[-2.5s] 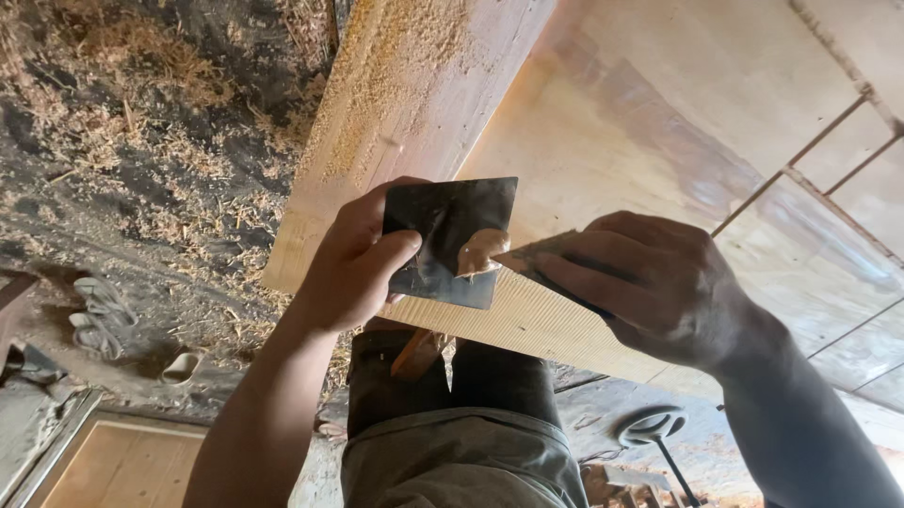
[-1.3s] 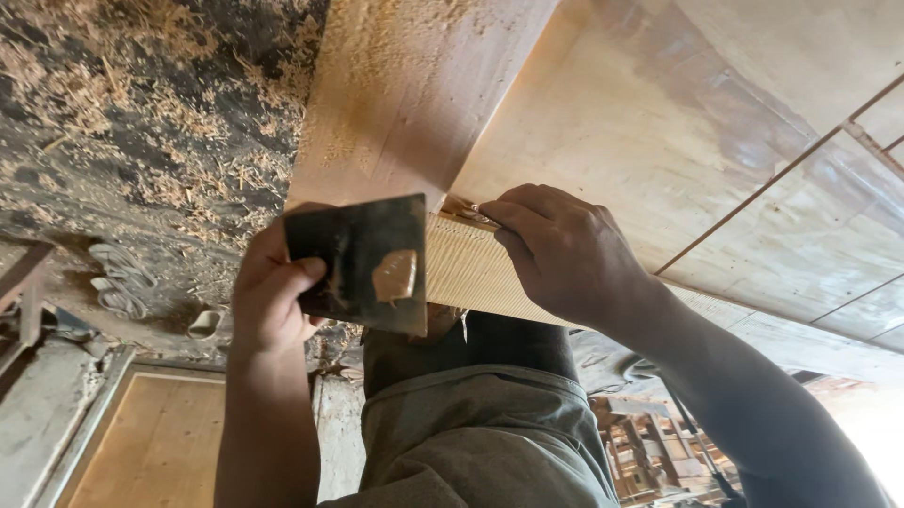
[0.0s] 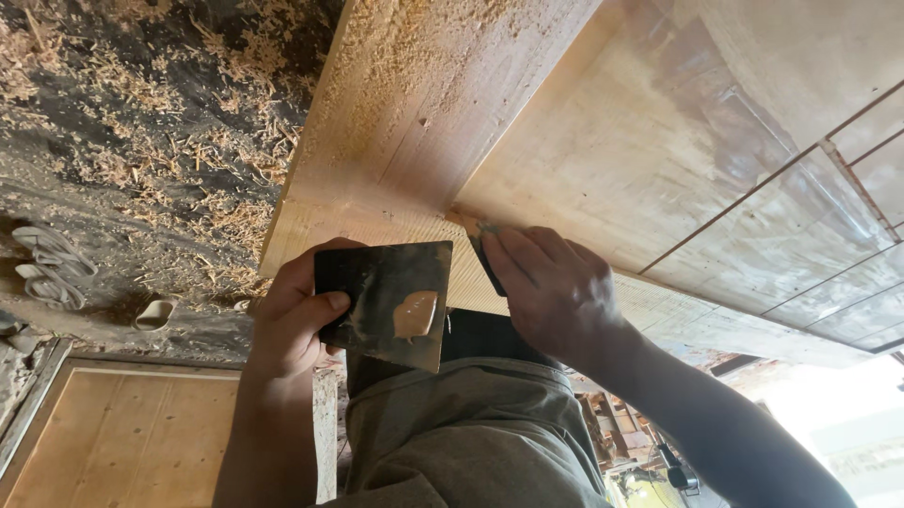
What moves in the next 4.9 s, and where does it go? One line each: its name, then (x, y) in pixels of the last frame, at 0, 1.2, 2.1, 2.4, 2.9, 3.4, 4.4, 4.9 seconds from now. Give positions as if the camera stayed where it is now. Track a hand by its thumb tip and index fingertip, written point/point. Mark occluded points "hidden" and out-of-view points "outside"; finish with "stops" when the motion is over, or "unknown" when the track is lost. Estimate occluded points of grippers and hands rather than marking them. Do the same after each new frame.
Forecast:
wide square metal scraper with putty: (387, 302) (385, 278) (377, 267) (379, 260) (466, 245) (363, 194) (395, 228) (409, 238)
narrow dark putty scraper: (484, 251) (542, 231) (514, 251) (548, 254) (504, 297) (523, 238) (580, 237) (590, 242)
left hand: (341, 301)/(367, 257) (346, 284)/(366, 246) (339, 278)/(357, 236) (346, 270)/(359, 226) (434, 258)/(455, 223) (326, 225)/(327, 177) (362, 250)/(369, 207) (376, 260)/(385, 216)
right hand: (513, 267)/(490, 236) (551, 241)/(537, 213) (521, 249)/(511, 234) (542, 257)/(530, 248) (514, 310)/(502, 283) (543, 241)/(523, 229) (598, 229)/(574, 230) (589, 239)/(575, 233)

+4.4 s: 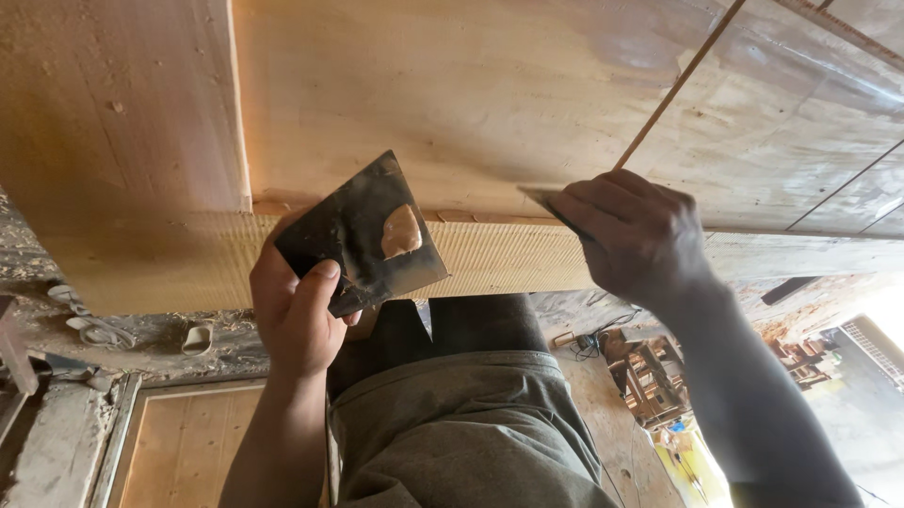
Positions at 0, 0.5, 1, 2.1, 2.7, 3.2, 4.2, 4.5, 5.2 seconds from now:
wide square metal scraper with putty: (362, 238) (379, 245) (403, 258) (319, 263) (252, 284) (240, 279) (261, 264) (334, 243) (411, 238)
narrow dark putty scraper: (559, 209) (571, 212) (578, 221) (447, 272) (196, 124) (136, 135) (454, 216) (491, 241) (519, 275)
left hand: (332, 268)/(330, 221) (349, 276)/(350, 228) (372, 279)/(376, 237) (299, 293)/(286, 258) (239, 323)/(215, 285) (226, 321)/(206, 282) (236, 304)/(224, 263) (305, 274)/(297, 240) (378, 251)/(394, 209)
right hand: (576, 197)/(552, 202) (569, 209)/(554, 206) (591, 203)/(548, 211) (447, 280)/(434, 264) (239, 103)/(177, 119) (144, 117)/(152, 114) (476, 217)/(458, 205) (480, 240)/(461, 226) (544, 279)/(508, 271)

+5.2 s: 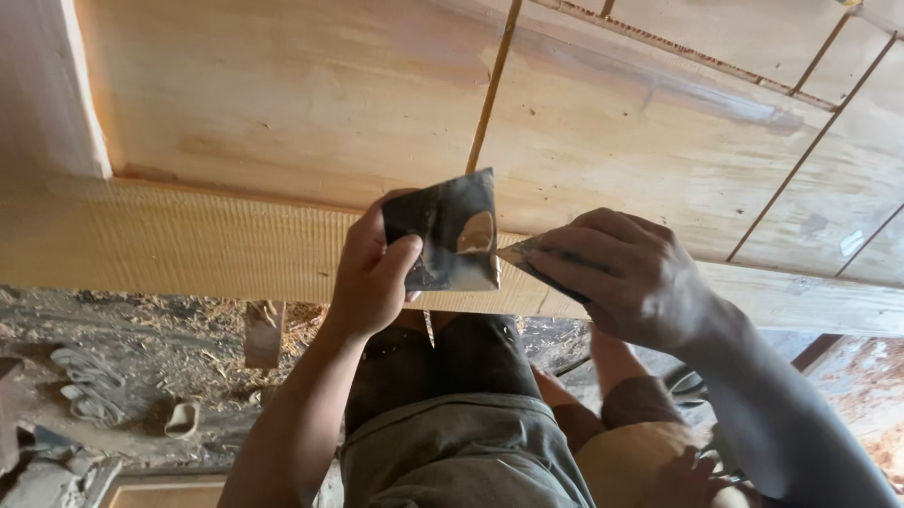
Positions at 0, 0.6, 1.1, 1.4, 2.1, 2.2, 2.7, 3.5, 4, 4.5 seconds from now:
wide square metal scraper with putty: (444, 234) (369, 206) (386, 229) (386, 227) (401, 234) (399, 236) (385, 238) (396, 240) (405, 243) (434, 235)
narrow dark putty scraper: (544, 262) (555, 244) (516, 253) (537, 256) (565, 249) (574, 228) (566, 242) (561, 225) (568, 224) (555, 230)
left hand: (413, 244)/(429, 208) (330, 224)/(339, 177) (346, 245)/(356, 200) (349, 242)/(359, 204) (365, 250)/(377, 209) (362, 250)/(377, 210) (348, 253)/(355, 209) (361, 253)/(366, 212) (371, 262)/(374, 216) (409, 243)/(423, 211)
right hand: (569, 269)/(532, 256) (572, 249)/(546, 234) (551, 252)/(513, 236) (566, 241)/(522, 245) (582, 237)/(539, 240) (602, 225)/(554, 214) (557, 233)/(538, 226) (557, 226)/(544, 209) (575, 222)/(558, 217) (562, 226)/(546, 220)

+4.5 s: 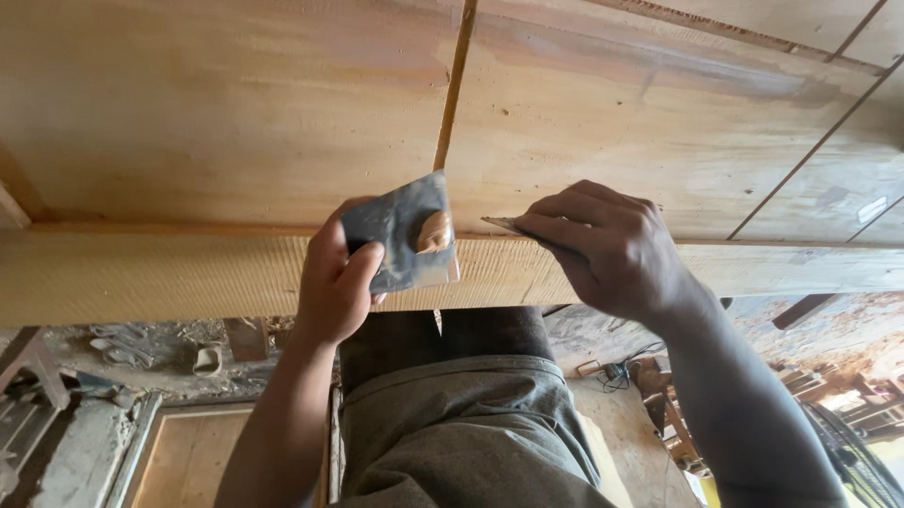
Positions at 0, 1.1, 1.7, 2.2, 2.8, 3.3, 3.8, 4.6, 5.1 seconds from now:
wide square metal scraper with putty: (403, 237) (401, 214) (395, 217) (403, 222) (418, 236) (445, 233) (490, 224) (404, 204) (414, 209)
narrow dark putty scraper: (527, 231) (503, 245) (527, 249) (550, 237) (577, 217) (559, 247) (532, 274) (542, 248) (537, 252)
left hand: (377, 248)/(390, 212) (374, 234)/(376, 194) (364, 238)/(369, 198) (373, 242)/(378, 200) (391, 253)/(398, 215) (418, 240)/(435, 208) (469, 231)/(484, 204) (377, 224)/(379, 187) (385, 228)/(389, 188)
right hand: (534, 227)/(516, 222) (526, 244)/(499, 233) (547, 245)/(524, 235) (550, 236)/(542, 230) (586, 215)/(574, 213) (567, 242)/(553, 237) (543, 275)/(525, 259) (544, 245)/(529, 244) (553, 241)/(533, 241)

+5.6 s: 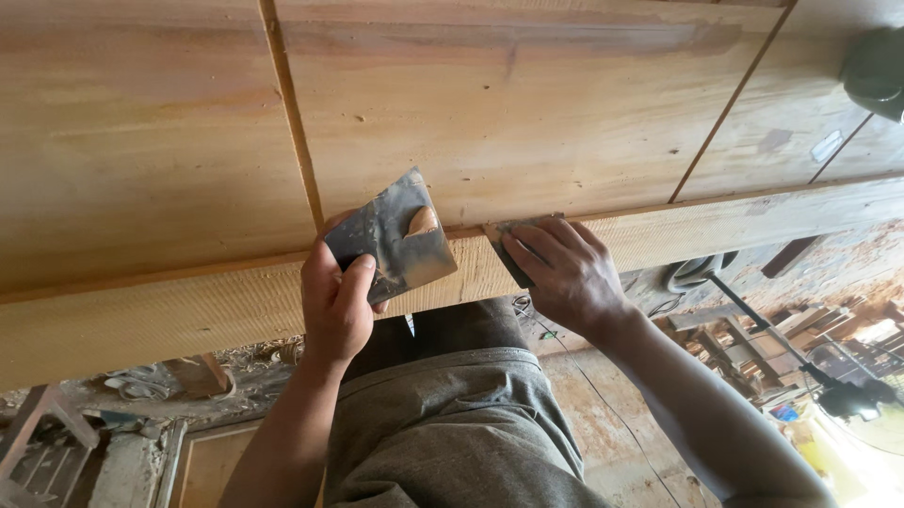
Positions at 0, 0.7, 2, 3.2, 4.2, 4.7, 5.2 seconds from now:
wide square metal scraper with putty: (391, 238) (420, 243) (439, 216) (376, 232) (383, 248) (381, 247) (373, 241)
narrow dark putty scraper: (518, 247) (538, 243) (532, 298) (496, 239) (520, 195) (529, 198) (497, 231)
left hand: (368, 260)/(369, 218) (396, 259)/(403, 219) (413, 227)/(422, 200) (349, 249)/(350, 213) (356, 259)/(361, 223) (359, 263)/(362, 226) (354, 255)/(353, 221)
right hand: (525, 249)/(506, 236) (548, 239)/(531, 232) (547, 276)/(513, 286) (505, 232)/(486, 226) (518, 189)/(511, 181) (533, 194)/(521, 192) (500, 214)/(481, 215)

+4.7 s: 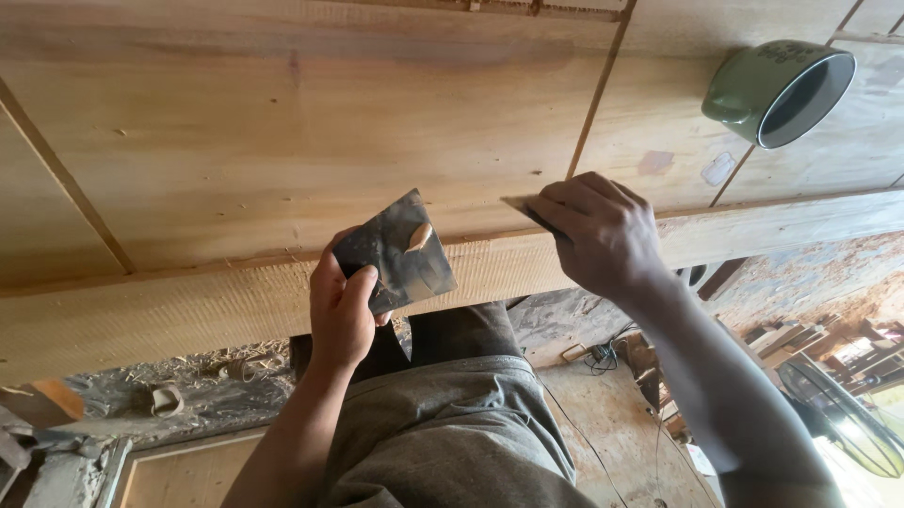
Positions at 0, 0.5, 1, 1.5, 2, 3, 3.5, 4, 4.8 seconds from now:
wide square metal scraper with putty: (394, 255) (387, 249) (392, 234) (360, 205) (369, 231) (386, 218) (412, 214) (372, 227) (184, 366)
narrow dark putty scraper: (538, 212) (507, 243) (469, 282) (501, 235) (520, 243) (483, 241) (515, 234) (470, 269) hidden
left hand: (373, 271)/(376, 235) (368, 262)/(368, 230) (364, 250)/(369, 227) (340, 227)/(338, 189) (343, 249)/(342, 213) (369, 241)/(365, 205) (389, 231)/(388, 196) (348, 247)/(344, 212) (167, 397)/(161, 359)
right hand: (543, 208)/(531, 206) (511, 226)/(491, 227) (468, 269)/(460, 253) (512, 233)/(489, 230) (538, 222)/(507, 226) (489, 260)/(483, 223) (524, 242)/(515, 204) (463, 252)/(443, 246) outside/(14, 261)

